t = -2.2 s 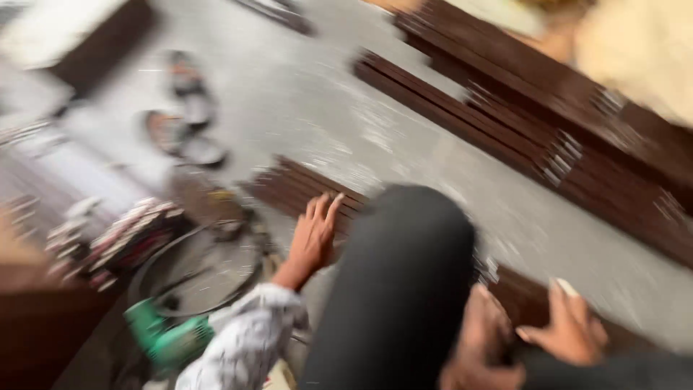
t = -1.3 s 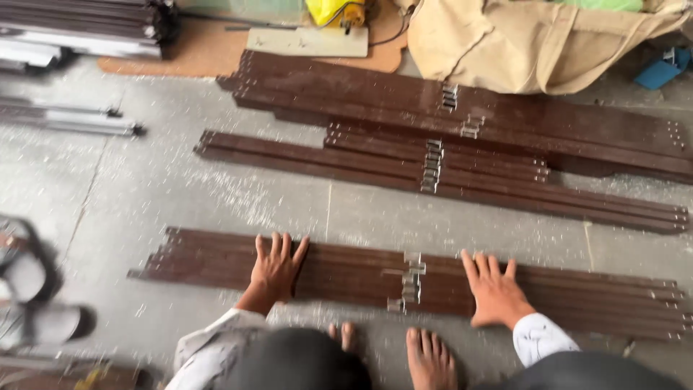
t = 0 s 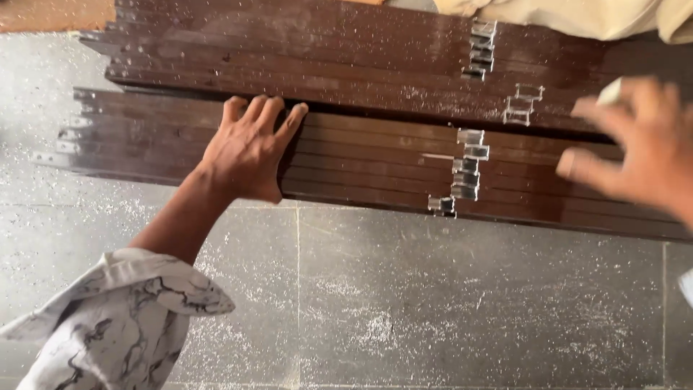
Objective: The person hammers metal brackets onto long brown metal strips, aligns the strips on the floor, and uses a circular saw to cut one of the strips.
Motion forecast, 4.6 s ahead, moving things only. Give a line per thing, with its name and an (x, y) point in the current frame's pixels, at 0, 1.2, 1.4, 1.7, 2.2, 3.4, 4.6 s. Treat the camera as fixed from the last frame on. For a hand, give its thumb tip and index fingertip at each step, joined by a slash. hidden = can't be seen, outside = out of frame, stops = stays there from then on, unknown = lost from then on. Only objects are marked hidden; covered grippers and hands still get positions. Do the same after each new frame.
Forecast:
bundle of short brown metal strips: (265, 149) (305, 176) stops
bundle of long brown metal strips: (504, 104) (430, 338) (432, 336) (429, 331) (431, 339) (421, 339) (455, 337)
left hand: (272, 184)/(299, 103) (323, 328)/(348, 293) (330, 340)/(346, 307) (361, 380)/(348, 312) outside/(353, 333) outside (256, 380)/(274, 305)
right hand: (567, 184)/(574, 116) (469, 355)/(453, 298) (464, 348)/(448, 301) (470, 380)/(471, 294) (502, 380)/(466, 298) outside/(465, 295) outside

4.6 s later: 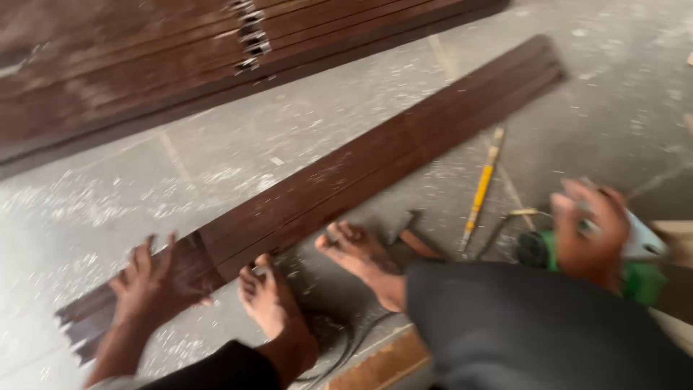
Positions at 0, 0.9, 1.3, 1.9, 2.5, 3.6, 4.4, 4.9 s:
bundle of long brown metal strips: (341, 182) (369, 195) (369, 196) (375, 192) (366, 186) (332, 203) stops
green circular saw: (606, 260) (621, 248) (580, 200) (483, 197) (471, 194) (439, 180) (430, 181) (432, 176)
left hand: (193, 300)/(171, 239) (332, 270)/(296, 201) (341, 265)/(301, 198) (348, 255)/(307, 191) (349, 246)/(303, 185) (343, 250)/(311, 192) stops
right hand: (559, 202)/(570, 191) (346, 293)/(335, 283) (345, 293)/(344, 275) (371, 280)/(341, 274) (377, 278)/(335, 271) (368, 287)/(327, 276) (348, 293)/(330, 278) (374, 292)/(328, 278)

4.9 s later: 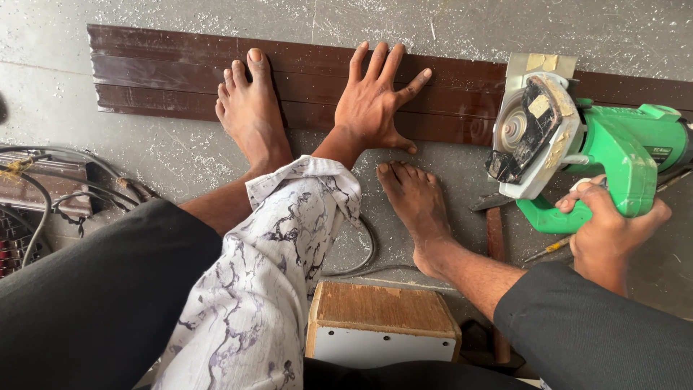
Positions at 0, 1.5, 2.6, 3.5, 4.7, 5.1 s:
green circular saw: (583, 145) (592, 117) (593, 115) (605, 89) (607, 94) (557, 88)
left hand: (412, 157)/(431, 71) (412, 157)/(431, 74) (414, 159)/(432, 78) (411, 158)/(431, 79) (413, 162)/(420, 58) (415, 160)/(413, 52)
right hand: (409, 215)/(380, 169) (390, 192)/(382, 168) (385, 183)/(386, 175) (400, 203)/(379, 171) (405, 209)/(379, 172) (383, 189)/(380, 178)

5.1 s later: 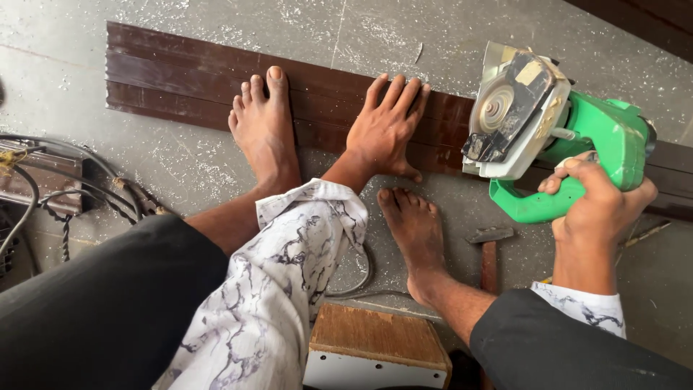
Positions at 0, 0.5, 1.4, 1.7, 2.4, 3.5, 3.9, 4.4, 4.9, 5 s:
green circular saw: (558, 130) (545, 120) (547, 116) (551, 115) (534, 145) (532, 143) (534, 144) (525, 175) (521, 172) (519, 173)
right hand: (385, 211)/(382, 198) (381, 196)/(377, 202) (383, 208)/(380, 203) (382, 201)/(385, 194) (400, 221)/(380, 188) (398, 227)/(379, 193) (395, 228)/(380, 198) (400, 226)/(378, 191) stops

